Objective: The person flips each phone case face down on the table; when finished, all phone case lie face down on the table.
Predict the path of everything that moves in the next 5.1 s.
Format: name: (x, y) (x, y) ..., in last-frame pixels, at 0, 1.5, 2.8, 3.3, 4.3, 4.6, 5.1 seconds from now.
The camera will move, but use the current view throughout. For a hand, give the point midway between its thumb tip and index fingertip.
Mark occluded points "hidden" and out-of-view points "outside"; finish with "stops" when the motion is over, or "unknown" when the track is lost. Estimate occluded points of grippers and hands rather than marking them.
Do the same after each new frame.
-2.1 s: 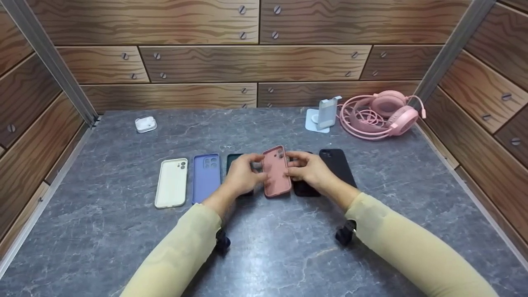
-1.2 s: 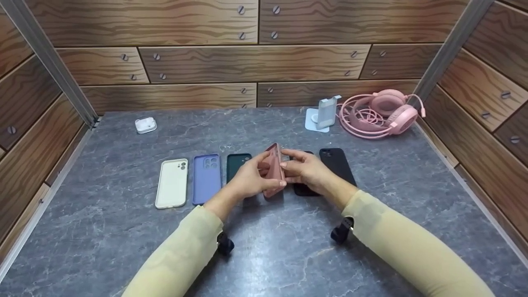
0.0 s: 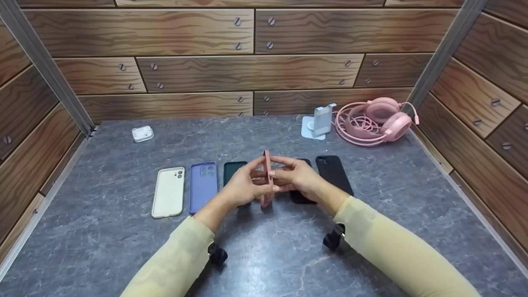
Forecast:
left hand: (280, 174) (276, 172) (269, 171) (269, 174) stops
right hand: (276, 169) (280, 169) (286, 166) (287, 167) (287, 171) stops

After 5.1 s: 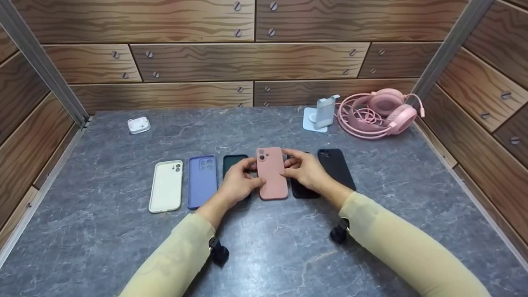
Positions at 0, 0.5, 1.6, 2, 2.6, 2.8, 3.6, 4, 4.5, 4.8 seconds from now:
left hand: (270, 172) (270, 173) (256, 163) (234, 165) (233, 169) (234, 170) (235, 172) (234, 172) (233, 170) (236, 166)
right hand: (289, 165) (288, 168) (283, 164) (263, 166) (257, 172) (256, 174) (253, 177) stops

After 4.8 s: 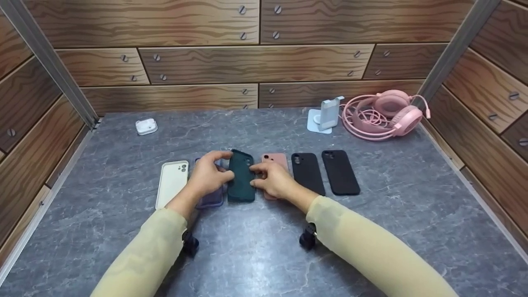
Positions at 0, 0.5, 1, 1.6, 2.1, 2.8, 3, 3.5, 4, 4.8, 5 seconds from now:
dark green phone case: (242, 176) (243, 175) (244, 174) (246, 173) (250, 173) (254, 173) (255, 174) (255, 174) (253, 171) (245, 166) (244, 167)
left hand: (240, 167) (244, 165) (245, 164) (249, 167) (258, 170) (264, 172) (264, 171) (265, 173) (262, 172) (245, 163) (244, 163)
right hand: (258, 178) (257, 175) (257, 172) (261, 160) stops

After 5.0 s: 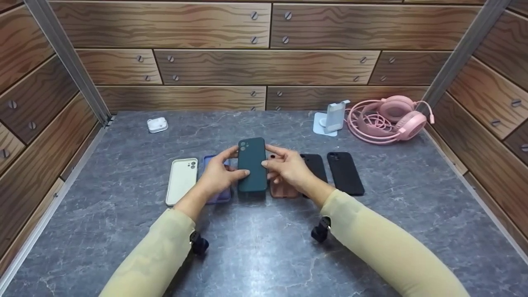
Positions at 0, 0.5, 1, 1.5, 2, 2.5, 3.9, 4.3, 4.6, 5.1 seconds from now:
dark green phone case: (252, 165) (251, 166) (251, 169) (250, 172) (251, 174) stops
left hand: (252, 162) (251, 164) (251, 165) (250, 168) (250, 171) (251, 172) (225, 163) (217, 167) (216, 170) (216, 174)
right hand: (271, 158) (270, 160) (270, 162) (270, 165) (270, 169) (269, 172) (264, 166) (247, 166) (238, 170) (235, 177)

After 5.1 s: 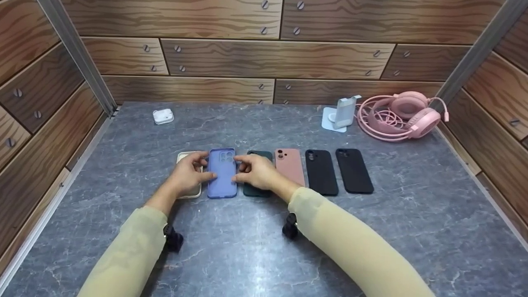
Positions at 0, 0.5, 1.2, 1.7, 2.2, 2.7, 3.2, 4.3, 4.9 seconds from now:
lavender phone case: (222, 173) (222, 173) (222, 173) (223, 172) (224, 169) (226, 168) (226, 168) (231, 167) (236, 166)
left hand: (222, 168) (222, 169) (220, 169) (220, 166) (222, 160) (227, 158) (229, 158) (236, 159) (243, 163)
right hand: (241, 171) (240, 172) (240, 173) (242, 173) (243, 173) (243, 173) (241, 171) (245, 156) (248, 156)

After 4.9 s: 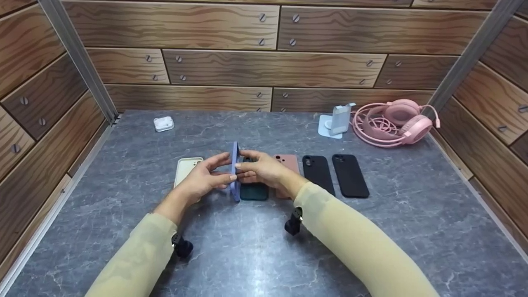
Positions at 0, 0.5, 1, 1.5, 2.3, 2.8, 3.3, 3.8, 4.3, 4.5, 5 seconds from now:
lavender phone case: (235, 172) (236, 172) (237, 172) (238, 172) (236, 171) (233, 165) (227, 162) (221, 163) (219, 166) (219, 168) (220, 171)
left hand: (242, 168) (243, 169) (244, 170) (248, 171) (249, 170) (241, 170) (232, 163) (224, 163) (220, 165) stops

